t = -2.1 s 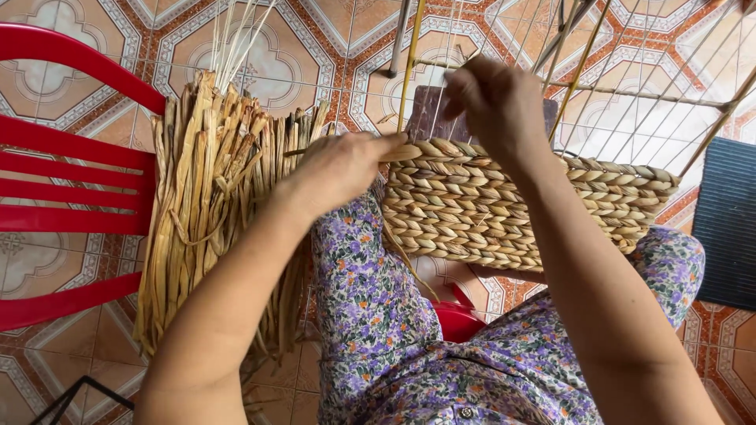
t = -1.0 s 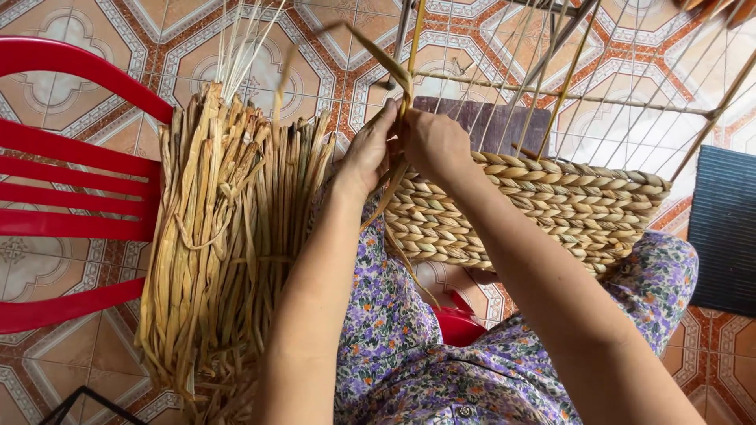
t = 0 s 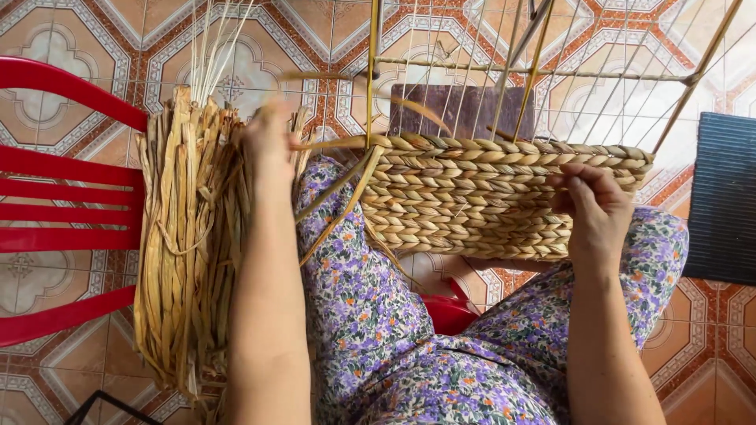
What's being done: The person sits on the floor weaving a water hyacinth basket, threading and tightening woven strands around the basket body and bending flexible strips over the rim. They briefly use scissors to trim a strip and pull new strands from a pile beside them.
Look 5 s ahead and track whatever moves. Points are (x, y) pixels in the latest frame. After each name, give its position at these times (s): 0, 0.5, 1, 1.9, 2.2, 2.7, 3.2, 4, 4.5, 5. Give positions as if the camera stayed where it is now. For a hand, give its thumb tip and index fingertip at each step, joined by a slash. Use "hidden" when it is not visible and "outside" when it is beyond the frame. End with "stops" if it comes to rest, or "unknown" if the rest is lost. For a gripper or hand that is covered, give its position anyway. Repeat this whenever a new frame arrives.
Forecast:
long dried water hyacinth strand: (310, 78) (231, 124) (231, 124) (176, 85) (285, 93) (278, 93) (273, 94) (396, 42) (547, 111) (524, 201)
short tan hyacinth strand: (343, 213) (343, 213) (273, 220) (345, 110) (390, 36) (383, 78) (380, 52) (388, 203) (416, 191) (415, 180)
short olive-brown hyacinth strand: (333, 189) (333, 189) (317, 194) (367, 109) (384, 80) (385, 94) (399, 86) (399, 148) (398, 184) (388, 176)
left hand: (275, 108)/(279, 113) (265, 170)/(285, 179) (365, 168)/(364, 150) (367, 121)/(374, 124) (364, 125)/(376, 128) (368, 127)/(378, 124) (361, 117)/(383, 119) (382, 125)/(386, 124) (387, 127)/(386, 122) (378, 124)/(383, 118)
right hand: (575, 176)/(566, 168) (416, 128)/(406, 112) (347, 134)/(357, 122) (364, 93)/(367, 101) (394, 98)/(392, 85) (390, 124)/(389, 113) (394, 118)/(399, 99) (405, 189)/(403, 171) (632, 121)/(638, 97) (401, 93)/(410, 84)

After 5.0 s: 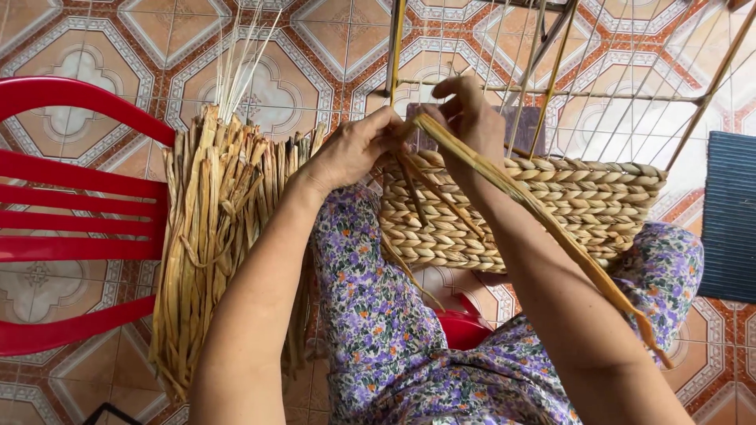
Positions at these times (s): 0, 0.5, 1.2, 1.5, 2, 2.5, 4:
long dried water hyacinth strand: (543, 217) (579, 196) (580, 223) (602, 199) (578, 235) (488, 188) (582, 190)
short tan hyacinth strand: (443, 197) (442, 196) (427, 156) (468, 94) (479, 133) (448, 145) (458, 141)
short olive-brown hyacinth strand: (412, 191) (422, 187) (443, 142) (453, 120) (453, 147) (440, 151) (446, 150)
left hand: (399, 139)/(405, 134) (409, 136)/(417, 139) (408, 130)/(412, 129) (423, 139)/(417, 131) (418, 139)/(433, 136) (395, 147)/(377, 123) (420, 164)/(427, 150)
right hand: (423, 110)/(431, 102) (453, 155)/(454, 135) (428, 164)/(429, 154) (454, 135)/(444, 124) (436, 158)/(458, 132) (469, 155)/(474, 149) (479, 159)/(487, 143)

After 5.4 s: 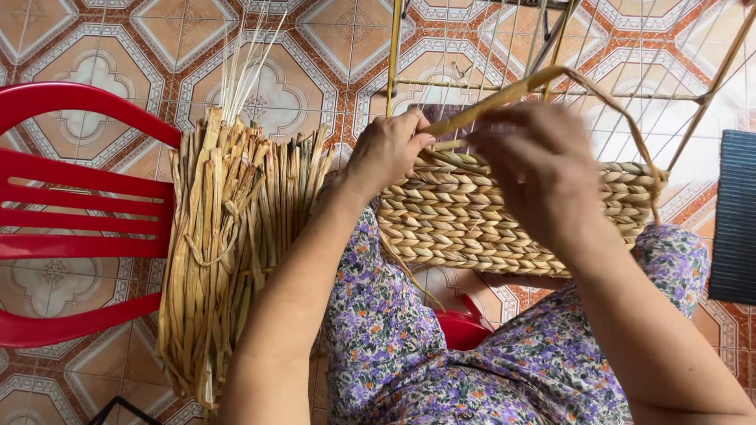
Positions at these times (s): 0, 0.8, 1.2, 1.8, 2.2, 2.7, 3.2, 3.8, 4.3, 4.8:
long dried water hyacinth strand: (555, 73) (556, 10) (586, 98) (572, 146) (597, 134) (575, 201) (624, 209) (503, 236) (514, 244) (514, 244)
short tan hyacinth strand: (461, 162) (470, 165) (479, 175) (474, 173) (478, 165) (468, 171) hidden hidden (467, 150) (464, 147)
left hand: (432, 136)/(428, 131) (423, 132)/(425, 130) (440, 146)/(447, 137) (416, 114)/(413, 96) (444, 132)/(442, 126) (439, 127)/(436, 126) (448, 151)/(451, 145) (447, 142)/(450, 142) (423, 112)/(433, 104) (406, 131)/(414, 138)
right hand: (489, 134)/(489, 120) (513, 94)/(507, 99) (525, 128)/(533, 102) (691, 150)/(691, 130) (519, 153)/(520, 135) (496, 176)/(525, 178) (467, 153)/(477, 144) (460, 150)/(462, 145) (481, 153)/(486, 152) (483, 153)/(483, 149)

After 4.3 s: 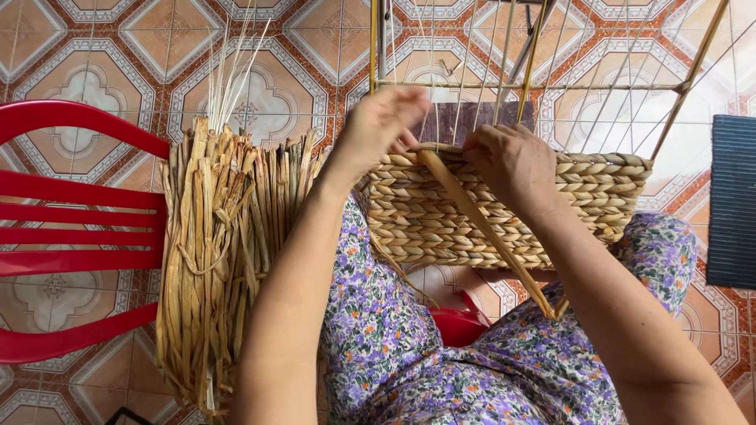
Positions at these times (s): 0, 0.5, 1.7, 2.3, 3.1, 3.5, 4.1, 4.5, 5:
long dried water hyacinth strand: (494, 238) (494, 238) (494, 238) (506, 238) (497, 235) (525, 201) (480, 127) (573, 99) (587, 73)
short tan hyacinth strand: (455, 150) (452, 147) hidden (484, 136) (486, 130) (487, 127) hidden hidden hidden
long pale water hyacinth strand: hidden hidden (276, 295) (412, 238) (583, 167) (596, 175) (594, 178) (591, 189) (602, 218)
left hand: (409, 114)/(419, 106) (395, 133)/(403, 139) (389, 192)/(391, 172) (443, 142)/(441, 130) (436, 139)/(432, 130) (448, 143)/(453, 134) (441, 134)/(444, 141) (444, 137)/(442, 135) (445, 132)/(447, 131)
right hand: (469, 153)/(474, 151) (470, 152)/(471, 148) (447, 179)/(438, 146) (662, 151)/(664, 130) (440, 146)/(456, 137) (490, 162)/(493, 152) (484, 117)/(495, 122) (478, 173)/(484, 144) (524, 95)/(512, 98)

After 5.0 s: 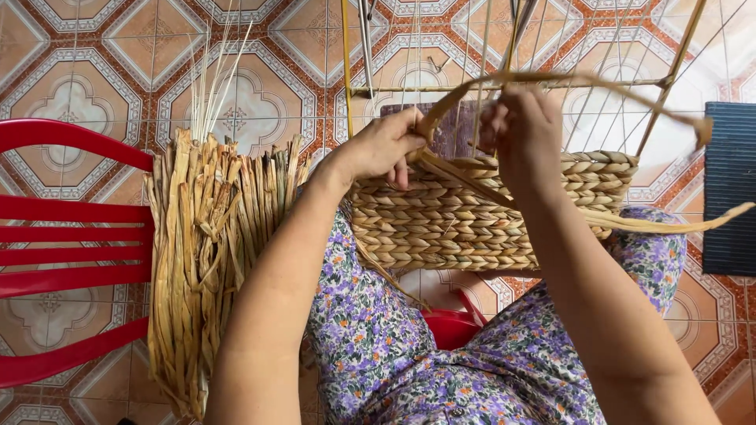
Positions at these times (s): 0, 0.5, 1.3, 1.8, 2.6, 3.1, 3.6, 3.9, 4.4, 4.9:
long dried water hyacinth strand: (549, 78) (489, 161) (587, 185) (482, 170) (549, 196) (504, 177) (486, 179) (477, 182) (516, 239) (498, 240)
long pale water hyacinth strand: (585, 217) (530, 237) (581, 134) (584, 80) (538, 131) (572, 125) (559, 148) (585, 111) (577, 188) (566, 168)
left hand: (424, 139)/(426, 138) (446, 145)/(451, 144) (457, 150)/(451, 149) (438, 140)/(442, 131) (434, 143)/(438, 142) (439, 145)/(448, 142) (429, 147)/(441, 138) (427, 144)/(443, 132) (465, 149)/(472, 145) (459, 139)/(449, 121)
right hand: (497, 99)/(485, 103) (499, 167)/(513, 158) (469, 149)/(469, 137) (504, 113)/(489, 116) (446, 158)/(452, 148) (463, 133)/(460, 115) (469, 117)/(460, 101) (512, 132)/(509, 139) (473, 166)/(474, 141) (476, 209)/(482, 200)

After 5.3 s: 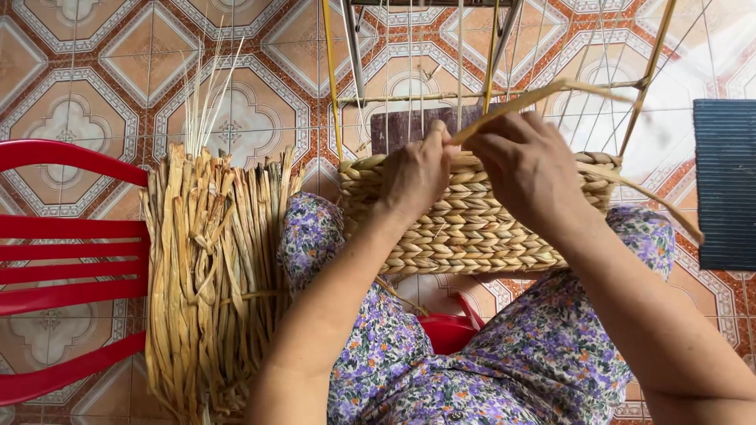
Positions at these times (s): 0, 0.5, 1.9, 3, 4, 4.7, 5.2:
long dried water hyacinth strand: (555, 87) (507, 129) (617, 163) (487, 167) (525, 199) (519, 218) (517, 198)
long pale water hyacinth strand: (591, 170) (505, 198) (570, 70) (534, 36) (416, 78) (435, 97) (467, 116)
left hand: (453, 145)/(445, 144) (447, 144)/(447, 147) (462, 150)/(458, 147) (463, 133)/(466, 137) (340, 152)/(336, 137) (340, 160)/(350, 158) (351, 175)/(354, 164)
right hand: (479, 149)/(475, 138) (503, 120)/(483, 127) (490, 135)/(509, 123) (492, 112)/(490, 113) (522, 140)/(525, 145) (528, 165)/(523, 166) (553, 177)/(545, 187)

